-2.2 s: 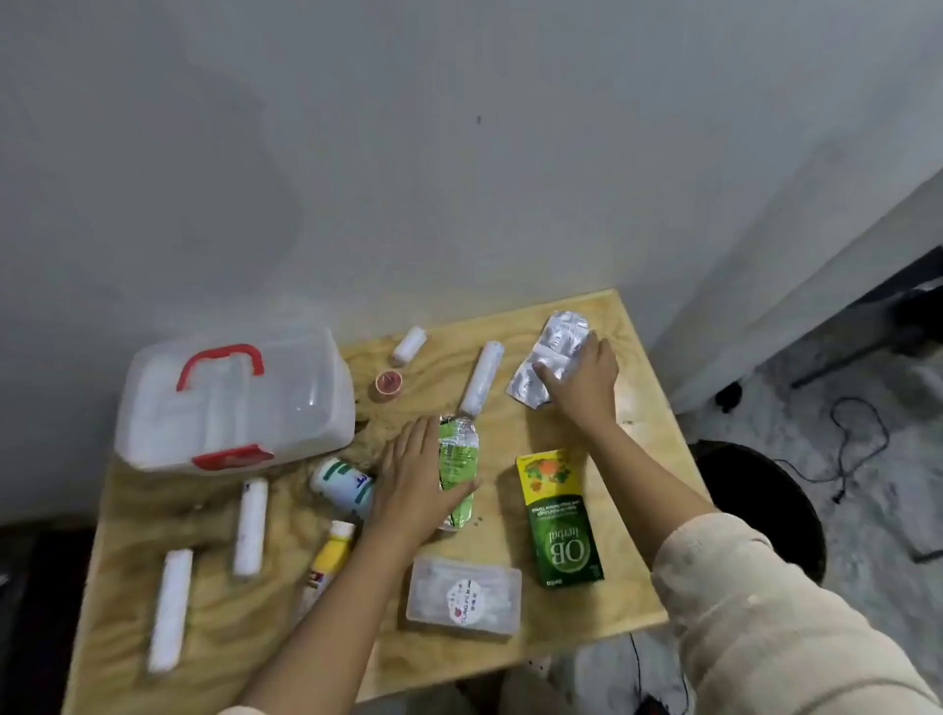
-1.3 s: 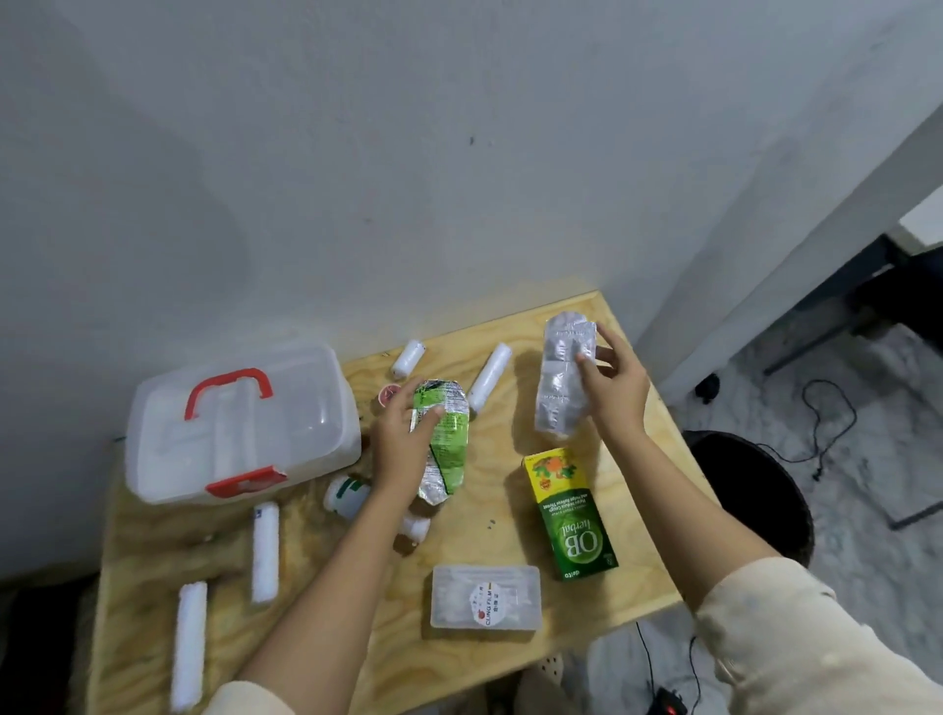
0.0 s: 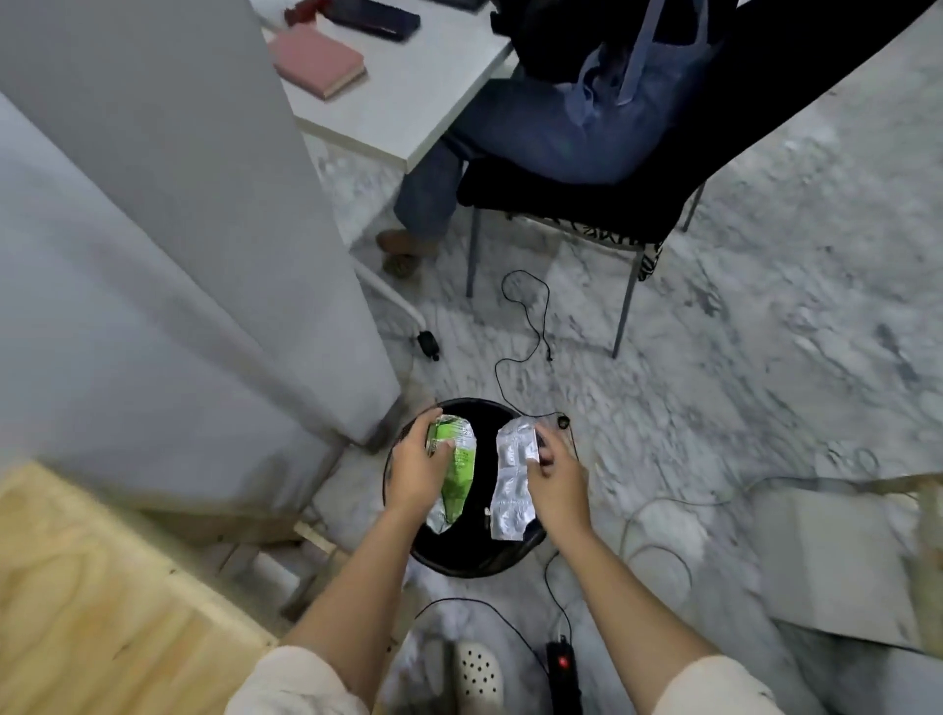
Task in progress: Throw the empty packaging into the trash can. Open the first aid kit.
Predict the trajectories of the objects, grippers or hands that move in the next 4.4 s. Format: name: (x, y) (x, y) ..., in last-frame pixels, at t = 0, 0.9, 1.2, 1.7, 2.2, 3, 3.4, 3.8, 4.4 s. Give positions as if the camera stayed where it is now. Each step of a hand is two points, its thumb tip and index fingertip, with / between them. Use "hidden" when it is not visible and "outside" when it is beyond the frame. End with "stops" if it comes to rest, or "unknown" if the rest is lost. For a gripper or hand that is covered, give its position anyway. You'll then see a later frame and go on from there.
left hand: (446, 440)/(440, 412) (192, 489)/(191, 447) outside unknown
right hand: (536, 462)/(538, 426) (345, 465)/(344, 434) outside unknown

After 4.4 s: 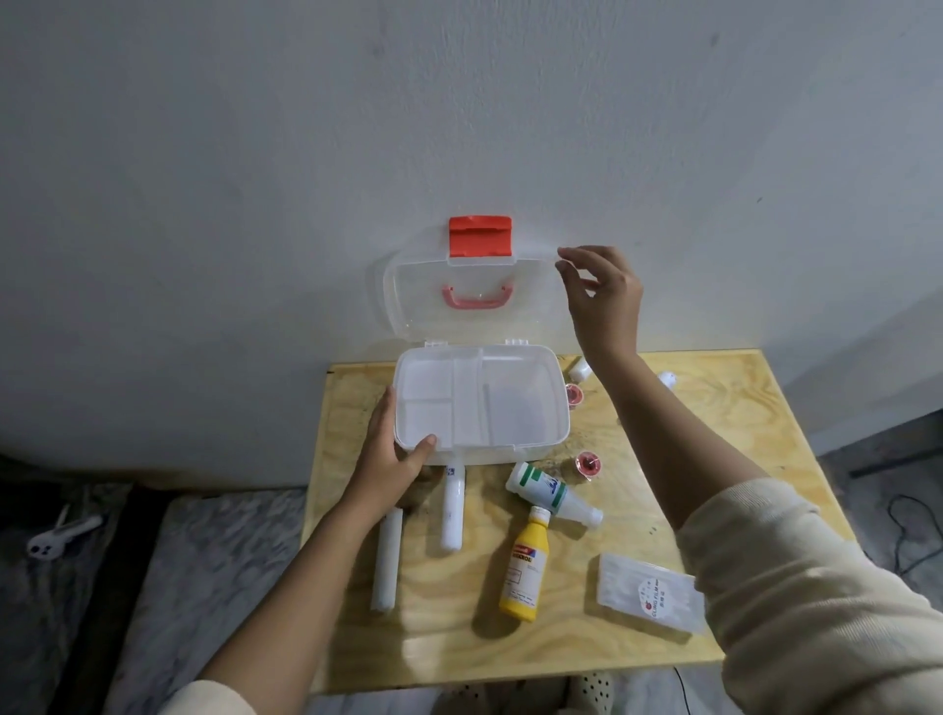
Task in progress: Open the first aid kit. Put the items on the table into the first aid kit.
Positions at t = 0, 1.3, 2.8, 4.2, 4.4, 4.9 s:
green and yellow OB Herbal box: hidden (579, 386) (509, 417) stops
small clear plastic case with sticker: (650, 594) (650, 594) (650, 594) (502, 390) stops
left hand: (434, 435)/(393, 382) (453, 439)/(392, 386) (451, 436)/(390, 392) (472, 453)/(395, 358) stops
right hand: (564, 263)/(559, 252) (581, 420)/(606, 361) (600, 452)/(608, 426) (496, 416)/(493, 359) (515, 406)/(511, 365) (517, 394)/(504, 373)

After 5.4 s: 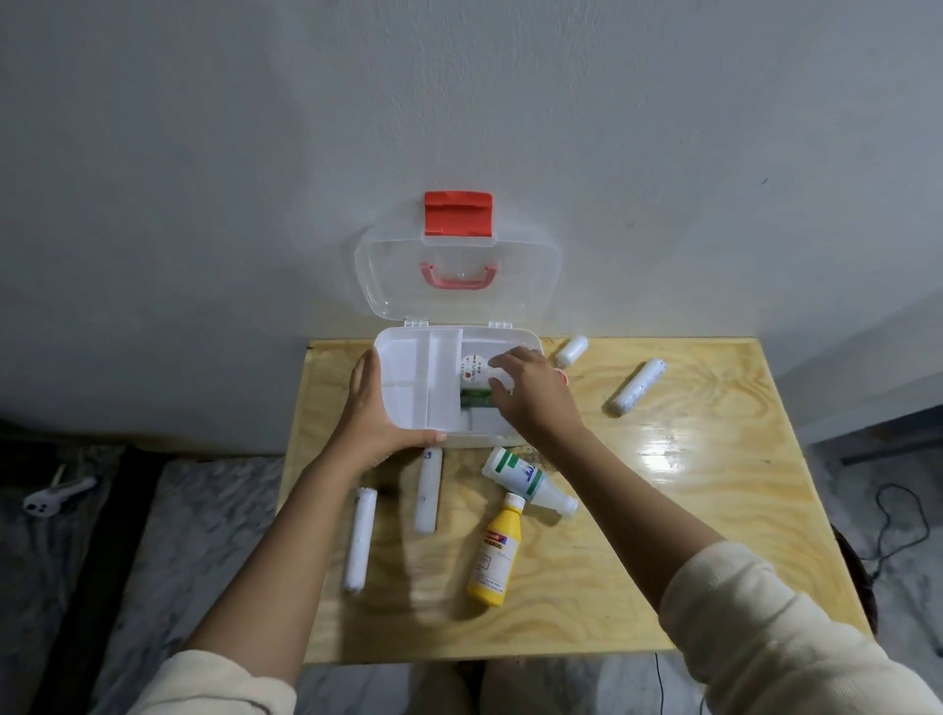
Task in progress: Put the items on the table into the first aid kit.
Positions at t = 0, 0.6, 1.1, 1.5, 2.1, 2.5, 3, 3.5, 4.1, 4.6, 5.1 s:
yellow bottle with white cap: (497, 551) (498, 538) (531, 429) (488, 397) (470, 405) stops
white bottle with green label: (528, 481) (528, 481) (528, 481) (528, 481) (528, 481) (515, 492) (545, 497) (528, 408) (504, 407) (501, 412) (491, 420)
left hand: (446, 436)/(379, 340) (444, 431)/(373, 352) (443, 433)/(380, 353) (445, 433)/(383, 351) (442, 432)/(384, 351) (442, 431)/(378, 350) (443, 431)/(379, 350) (445, 433)/(386, 353) (446, 434)/(392, 353) (443, 431)/(388, 351) (440, 429)/(370, 349)
right hand: (495, 374)/(491, 357) (479, 527)/(511, 529) (516, 418)/(539, 407) (477, 415)/(484, 366) (514, 420)/(523, 401) (520, 521)/(533, 478) (553, 530)/(572, 495) (543, 415)/(556, 390) (503, 399)/(506, 378) (500, 410)/(516, 377) (344, 515)/(444, 468)

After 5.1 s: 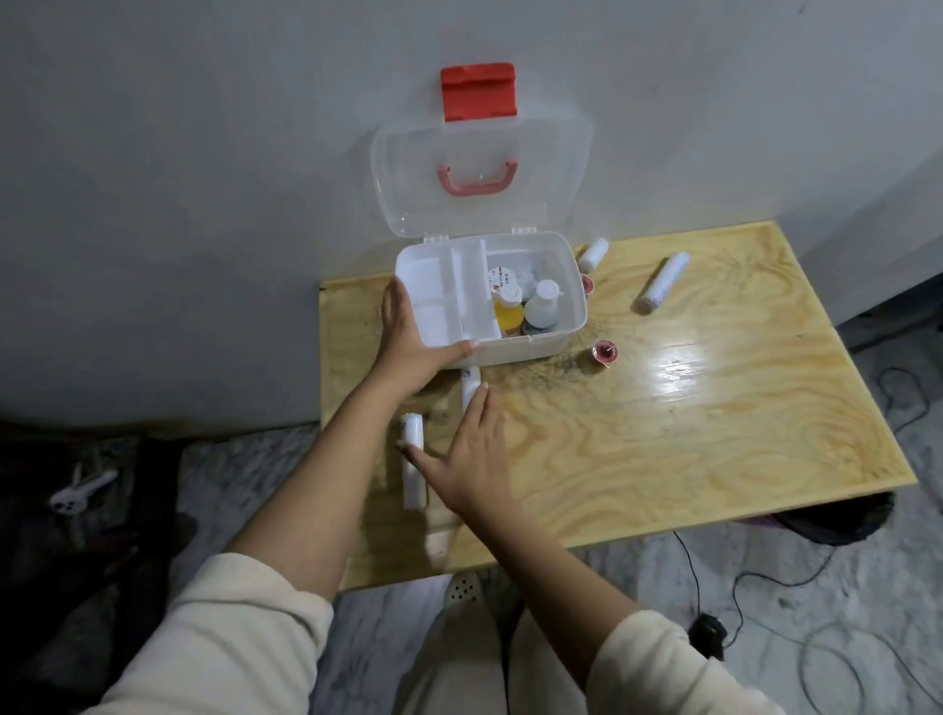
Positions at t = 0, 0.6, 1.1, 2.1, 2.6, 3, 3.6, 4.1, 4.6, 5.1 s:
long white bandage roll: (414, 461) (500, 444) (593, 322) (532, 272) (535, 312) (531, 306) (534, 292) (526, 300) (523, 304) (514, 321)
long white bandage roll with print: (470, 388) (500, 416) (600, 285) (566, 276) (564, 300) (564, 302) (565, 300) (557, 308) (551, 309) (543, 316)
left hand: (478, 341)/(391, 272) (480, 339)/(397, 268) (480, 337)/(407, 269) (481, 337)/(417, 269) stops
right hand: (397, 436)/(486, 382) (501, 459)/(520, 421) (574, 327)/(585, 299) (527, 296)/(530, 288) (529, 315)/(522, 291) (531, 325)/(528, 310) (529, 318)/(538, 301) (525, 323)/(527, 295) (526, 314)/(524, 269) (521, 324)/(512, 295)

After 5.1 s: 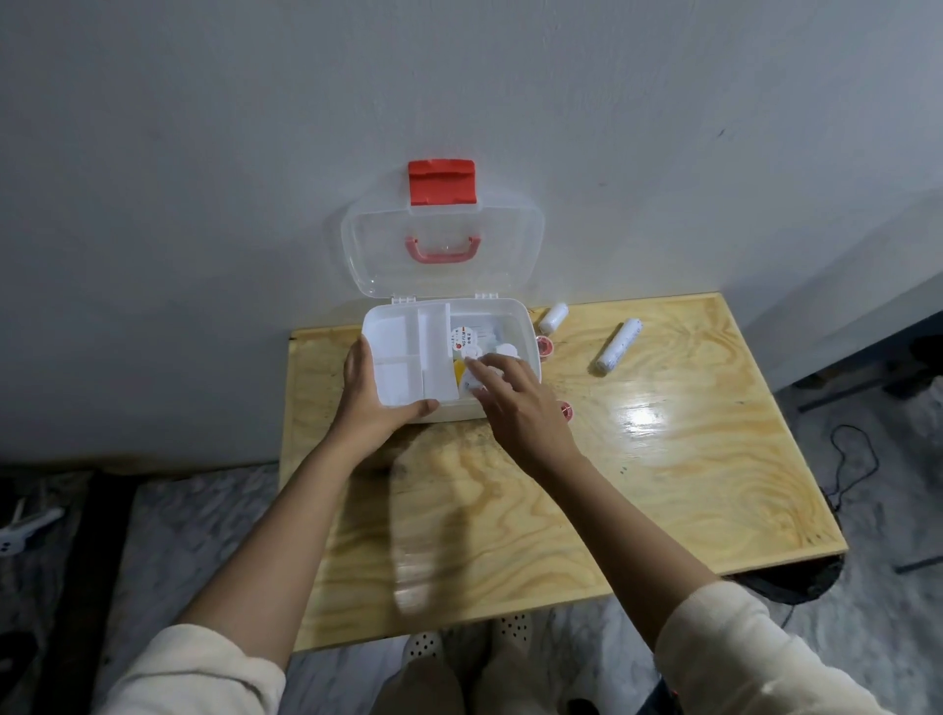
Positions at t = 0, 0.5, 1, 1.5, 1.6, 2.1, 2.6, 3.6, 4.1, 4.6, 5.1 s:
clear first aid box with red handle: (449, 357) (450, 357) (452, 349) (449, 344) (449, 344) (450, 346) (450, 361) (444, 380) stops
wrapped white gauze roll: (619, 343) (619, 343) (623, 338) (577, 305) (570, 308) (579, 323) (589, 273) (496, 299) (427, 341) (423, 344) (433, 366)
short white bandage roll: (553, 317) (553, 317) (553, 317) (559, 310) (557, 312) (567, 323) (572, 272) (484, 297) (417, 343) (414, 348) (404, 397)
left hand: (438, 398)/(382, 328) (437, 400)/(376, 330) (440, 396)/(370, 329) (442, 394)/(384, 348) (441, 396)/(391, 359) (445, 398)/(390, 358) (446, 416)/(381, 346) (431, 433)/(389, 352) (414, 432)/(377, 362) (409, 433)/(370, 357) (404, 435)/(361, 362)
right hand: (477, 388)/(470, 360) (477, 394)/(468, 383) (617, 355)/(629, 344) (546, 311)/(587, 314) (551, 323)/(580, 322) (554, 332)/(561, 329) (554, 281)/(564, 281) (470, 306)/(472, 300) (414, 353)/(430, 346) (416, 357)/(426, 359) (405, 409)/(406, 379)

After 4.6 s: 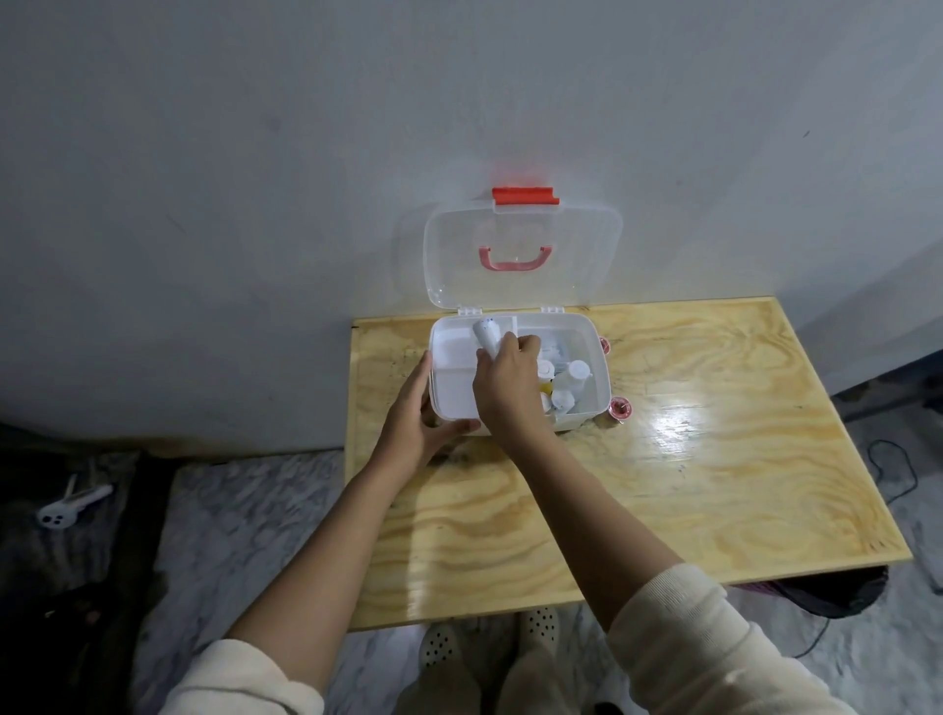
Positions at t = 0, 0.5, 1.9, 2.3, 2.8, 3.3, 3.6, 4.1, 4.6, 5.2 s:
wrapped white gauze roll: (497, 333) (508, 355) (508, 355) (508, 355) (508, 355) hidden hidden hidden hidden hidden
short white bandage roll: (486, 338) (476, 385) (463, 386) stops
small red-lidded cup: (604, 345) (604, 345) (604, 345) (618, 364) (498, 309) (450, 330) (449, 333) stops
small red-lidded cup: (620, 408) (620, 408) hidden hidden (517, 328) (482, 337) (465, 341) (472, 348) stops
left hand: (487, 418)/(447, 344) (474, 422)/(431, 349) (473, 417)/(432, 355) stops
right hand: (489, 346)/(496, 348) (478, 395)/(478, 367) (582, 360)/(597, 328) (609, 369)/(613, 346) (476, 331)/(477, 302) (441, 351)/(447, 328) (436, 356)/(445, 328) (456, 354)/(458, 329) (464, 360)/(469, 349) (466, 351)/(468, 338)

